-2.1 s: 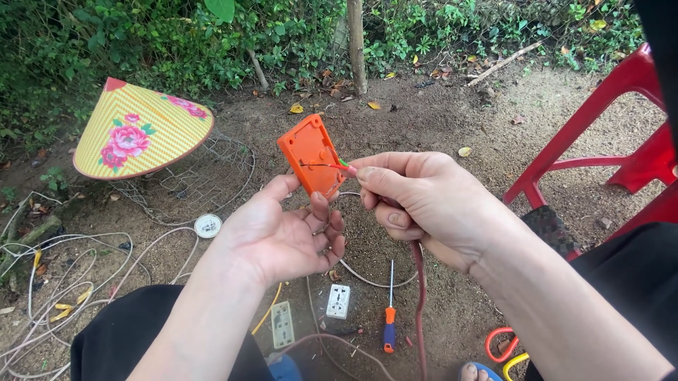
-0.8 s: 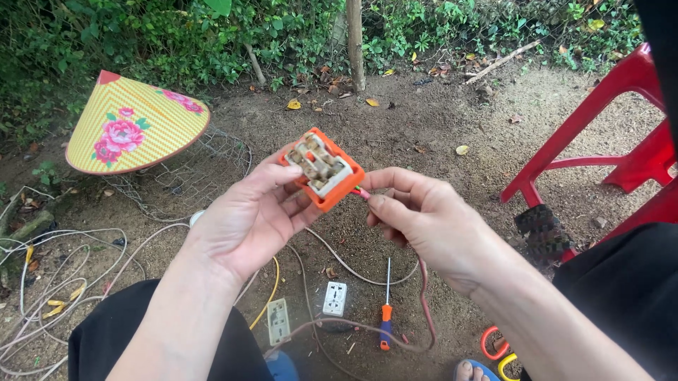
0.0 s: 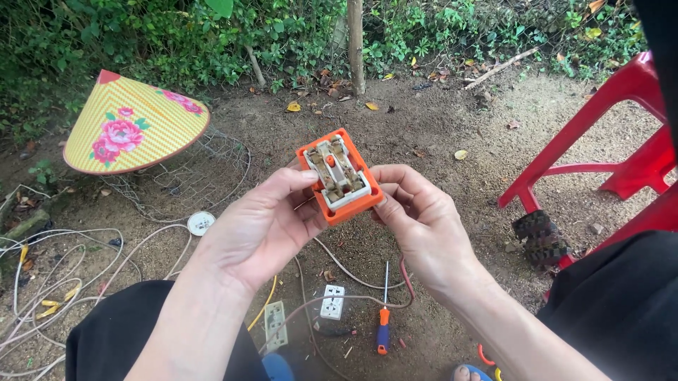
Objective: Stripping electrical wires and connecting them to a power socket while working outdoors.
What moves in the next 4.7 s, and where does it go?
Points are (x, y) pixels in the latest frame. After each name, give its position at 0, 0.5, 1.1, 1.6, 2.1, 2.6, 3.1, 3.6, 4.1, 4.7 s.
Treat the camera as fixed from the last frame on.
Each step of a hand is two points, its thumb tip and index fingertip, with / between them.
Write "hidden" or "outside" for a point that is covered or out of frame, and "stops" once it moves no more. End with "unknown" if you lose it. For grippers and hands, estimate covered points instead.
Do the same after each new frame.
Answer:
orange power socket base: (339, 176) (335, 178) (345, 163) (341, 186) (342, 194) (336, 195) (323, 193) (324, 198) (332, 200) (334, 188)
reddish-pink electrical cable: (406, 275) (389, 270) (397, 262) (398, 285) (383, 269) (370, 267) (374, 273) (377, 277) (381, 268) (380, 269)
left hand: (307, 180)/(318, 171) (308, 171)/(330, 161) (315, 190)/(318, 178) (314, 195)/(315, 202) (313, 200)/(317, 203) (303, 199)/(309, 203) (291, 204)/(311, 206) (292, 194)/(304, 196) (292, 194)/(307, 196) (301, 194)/(305, 181)
right hand: (374, 201)/(359, 182) (375, 172)/(349, 196) (369, 189)/(358, 185) (360, 200)/(354, 200) (358, 212)/(350, 209) (361, 209)/(346, 204) (354, 219)/(339, 204) (353, 216)/(340, 203) (359, 212)/(343, 185) (362, 203)/(348, 166)

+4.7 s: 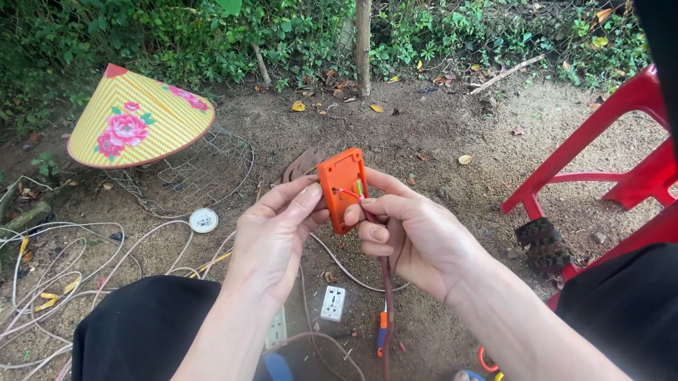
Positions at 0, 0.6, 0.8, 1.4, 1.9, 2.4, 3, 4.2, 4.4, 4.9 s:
orange power socket base: (343, 189) (348, 192) (347, 188) (340, 192) (347, 202) (347, 200) (352, 194) (351, 198) (356, 208) (360, 212)
reddish-pink electrical cable: (387, 271) (395, 275) (386, 265) (367, 262) (360, 272) (361, 277) (363, 269) (371, 271) stops
left hand: (310, 194)/(314, 181) (321, 198)/(323, 192) (312, 189)/(318, 186) (303, 184)/(307, 182) (314, 191)/(320, 190) (312, 190)/(317, 186) (317, 197)/(317, 188) (332, 193)/(335, 191) (338, 191)/(343, 190) (349, 203)/(345, 205)
right hand: (371, 205)/(357, 168) (364, 194)/(361, 176) (366, 189)/(367, 176) (364, 192)/(363, 186) (374, 188)/(364, 191) (372, 178)/(370, 187) (377, 176)/(372, 179) (369, 189)/(365, 194) (366, 188)/(367, 198) (376, 201)/(382, 214)

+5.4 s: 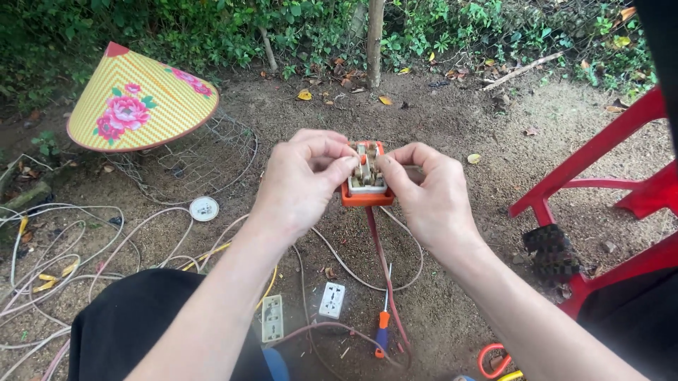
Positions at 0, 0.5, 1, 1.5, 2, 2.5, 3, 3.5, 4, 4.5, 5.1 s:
orange power socket base: (366, 175) (346, 195) (335, 192) (329, 182) (314, 146) (255, 136) (200, 275) (176, 289) hidden hidden hidden
reddish-pink electrical cable: (379, 252) (366, 262) (360, 258) (364, 247) (357, 242) (367, 260) (369, 232) (346, 233) (356, 234) (372, 245) (380, 260)
left hand: (350, 162)/(355, 158) (335, 187)/(337, 184) (322, 184)/(326, 179) (319, 178)/(317, 175) (285, 150)/(301, 152) (237, 144)/(239, 140) (190, 267)/(190, 262) (168, 289)/(164, 295) (216, 255)/(218, 264) (377, 173)/(368, 182) (354, 205)/(358, 200)
right hand: (387, 162)/(382, 164) (364, 185)/(362, 187) (357, 177)/(356, 182) (349, 167)/(346, 173) (342, 178)/(326, 181) (341, 205)/(333, 215) (366, 173)/(362, 179) (352, 178)/(343, 186) (366, 186)/(359, 193) (376, 178)/(373, 184) (367, 199)/(364, 210)

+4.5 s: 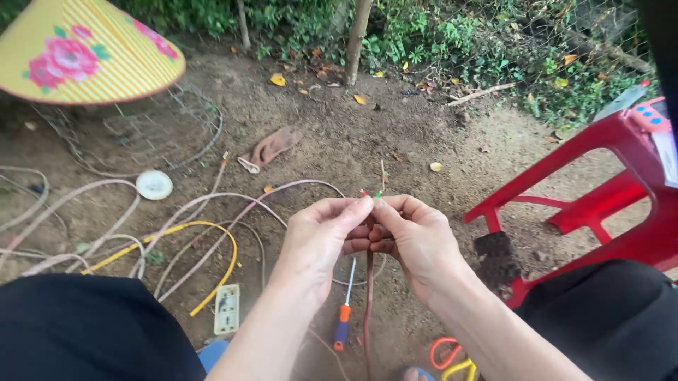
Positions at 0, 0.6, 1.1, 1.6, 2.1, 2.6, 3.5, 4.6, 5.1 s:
reddish-pink electrical cable: (370, 270) (377, 285) (383, 294) (384, 254) (400, 278) (403, 297) (379, 336) (390, 302) (392, 280)
left hand: (373, 199)/(365, 206) (351, 230)/(355, 225) (348, 233)/(351, 235) (368, 221)/(368, 217) (382, 204)/(382, 240) (373, 238)/(374, 245) (380, 228)/(393, 242) (381, 212)/(388, 236) (391, 190)/(391, 219)
right hand: (373, 203)/(370, 209) (364, 223)/(361, 235) (362, 228)/(358, 239) (376, 207)/(362, 220) (393, 209)/(387, 223) (387, 236)/(380, 245) (391, 215)/(385, 226) (385, 219)/(385, 229) (401, 183)/(397, 206)

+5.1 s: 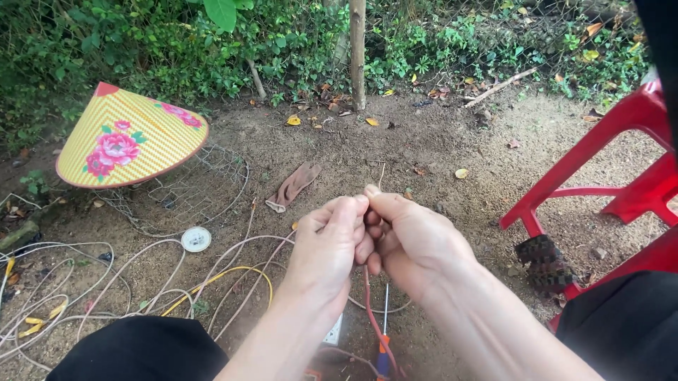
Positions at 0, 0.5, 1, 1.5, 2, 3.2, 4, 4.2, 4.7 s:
reddish-pink electrical cable: (368, 288) (357, 272) (351, 272) (355, 268) (370, 291) (367, 346) (357, 284) (357, 334) (382, 310)
left hand: (362, 196)/(362, 226) (332, 175)/(320, 210) (331, 159)/(322, 201) (339, 178)/(348, 200) (328, 194)/(342, 234) (339, 278)/(361, 285) (340, 263)/(357, 268) (338, 261)/(354, 270) (344, 265)/(349, 274)
right hand: (374, 188)/(370, 211) (365, 168)/(366, 182) (362, 160)/(355, 174) (366, 168)/(350, 181) (351, 213)/(353, 227) (351, 273)/(350, 292) (357, 256)/(354, 263) (355, 250)/(351, 262) (350, 252)/(353, 268)

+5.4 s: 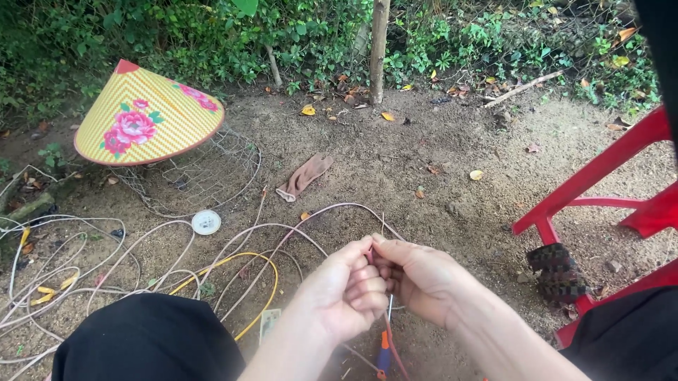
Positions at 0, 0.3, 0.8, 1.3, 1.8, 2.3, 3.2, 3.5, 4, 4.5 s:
reddish-pink electrical cable: (388, 326) (388, 307) (388, 307) (379, 313) (380, 304) (368, 309) (355, 362) outside (371, 330) (383, 347)
left hand: (369, 235)/(366, 257) (371, 244)/(381, 270) (362, 240)/(365, 268) (359, 236)/(363, 264) (354, 233)/(354, 259) (334, 228)/(349, 259) (328, 219)/(344, 233) (338, 230)/(361, 237) (342, 230)/(345, 269) (348, 252)/(354, 283)
right hand: (376, 237)/(371, 253) (381, 232)/(375, 243) (372, 238)/(370, 250) (369, 231)/(369, 247) (368, 228)/(369, 243) (353, 216)/(346, 237) (343, 217)/(337, 236) (351, 220)/(347, 239) (375, 207)/(357, 230) (360, 252)/(364, 268)

